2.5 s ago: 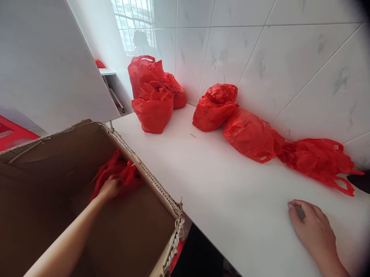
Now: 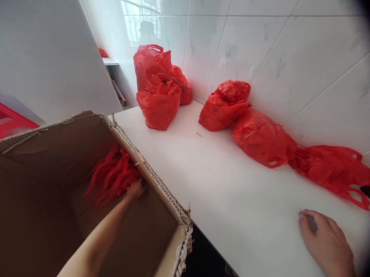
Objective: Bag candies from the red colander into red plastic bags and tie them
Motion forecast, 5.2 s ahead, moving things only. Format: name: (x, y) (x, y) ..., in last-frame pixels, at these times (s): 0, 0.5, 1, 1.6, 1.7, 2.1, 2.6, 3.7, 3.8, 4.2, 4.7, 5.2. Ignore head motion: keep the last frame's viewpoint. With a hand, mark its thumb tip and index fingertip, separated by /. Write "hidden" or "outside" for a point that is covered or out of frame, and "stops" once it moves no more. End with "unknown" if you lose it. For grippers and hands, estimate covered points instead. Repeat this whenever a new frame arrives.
red plastic bag: hidden (345, 164) (362, 173) outside outside outside outside outside outside outside outside outside
right hand: (304, 217)/(304, 216) (335, 193)/(339, 185) (329, 186)/(325, 177) outside outside outside outside outside/(359, 275) outside/(357, 271) outside unknown

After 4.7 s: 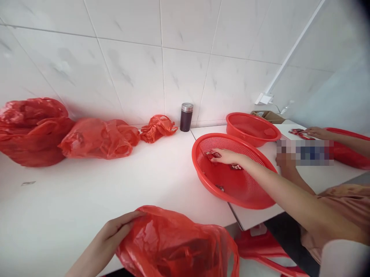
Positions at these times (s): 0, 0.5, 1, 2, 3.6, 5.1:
red plastic bag: (176, 245) (170, 207) (174, 217) (172, 217) (170, 211) (168, 212)
red candy with round logo: (211, 152) (209, 145) (156, 214) stops
left hand: (133, 222)/(143, 214) (131, 204)/(134, 194) (148, 210)/(138, 189) (144, 214)/(137, 194) (142, 218)/(135, 195) (143, 217)/(133, 194)

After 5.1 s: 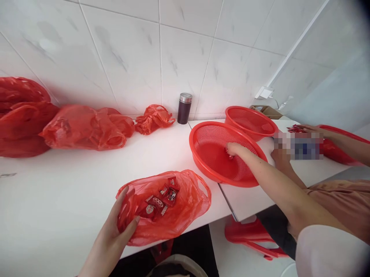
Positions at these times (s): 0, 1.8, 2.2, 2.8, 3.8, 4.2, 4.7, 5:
red plastic bag: (164, 206) (147, 200) (134, 190) (134, 194) (135, 182) (129, 175) (149, 162) (147, 164)
left hand: (137, 212)/(126, 188) (62, 174)/(63, 166) unknown
right hand: (219, 151)/(223, 149) (213, 141)/(214, 142) (188, 115)/(194, 109) (110, 108)/(106, 101) (133, 137)/(122, 128) (135, 131)/(142, 108) (159, 128)/(161, 113) (159, 138)/(168, 128)

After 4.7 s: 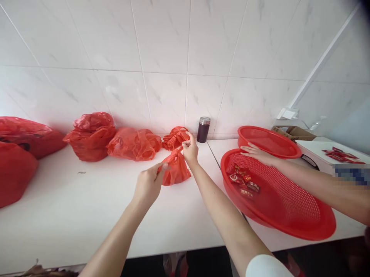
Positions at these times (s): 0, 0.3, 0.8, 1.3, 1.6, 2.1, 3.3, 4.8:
red plastic bag: (175, 169) (172, 172) (172, 179) (177, 180) (172, 178) (173, 188) (172, 193) (69, 204)
left hand: (164, 162)/(167, 164) (158, 169)/(159, 162) (173, 177)/(170, 180) (176, 179)/(169, 175) (168, 173)/(170, 167) (164, 186)/(163, 201) (163, 182)/(167, 183) (102, 167)/(95, 164)
right hand: (184, 144)/(185, 132) (183, 152)/(190, 144) (180, 167)/(180, 175) (173, 166)/(177, 177) (170, 159)/(171, 163) (184, 149)/(186, 156) (179, 171)/(177, 174) (186, 166)/(186, 168)

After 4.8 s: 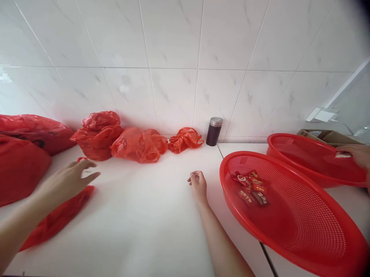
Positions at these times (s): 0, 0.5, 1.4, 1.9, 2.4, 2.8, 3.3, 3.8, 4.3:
red plastic bag: (58, 215) (66, 211) stops
red plastic bag: (186, 139) (187, 137) (195, 151) (162, 170) (176, 190) (155, 208) (151, 222) (158, 217) (171, 217)
left hand: (101, 171)/(95, 167) (188, 152)/(186, 146) unknown
right hand: (192, 174)/(192, 176) (190, 175)/(189, 178) (192, 174)/(192, 163) (189, 177)/(183, 174) (179, 187)/(178, 191) (189, 204)/(187, 205) (154, 217)/(151, 215) (183, 211)/(182, 199) (208, 236)/(195, 209)

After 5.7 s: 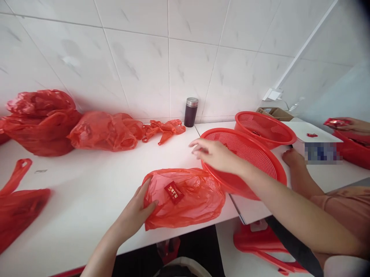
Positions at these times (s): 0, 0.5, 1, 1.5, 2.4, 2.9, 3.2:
red plastic bag: (184, 198) (183, 198) (182, 198) (181, 200) (179, 203) stops
red candy with round logo: hidden (214, 149) (161, 190) stops
orange-red wrapped candies: (226, 153) (226, 153) (226, 153) (226, 153) (223, 152) (221, 152) (215, 142)
left hand: (157, 198)/(151, 176) (142, 203)/(142, 186) (149, 202)/(147, 186) (140, 205)/(144, 196) (143, 207)/(142, 191) (142, 210)/(140, 194) (141, 208)/(139, 193)
right hand: (197, 154)/(189, 149) (215, 153)/(211, 148) (183, 179)/(176, 170) (215, 169)/(215, 167) (203, 150)/(201, 150) (223, 157)/(219, 153) (218, 143)/(212, 136)

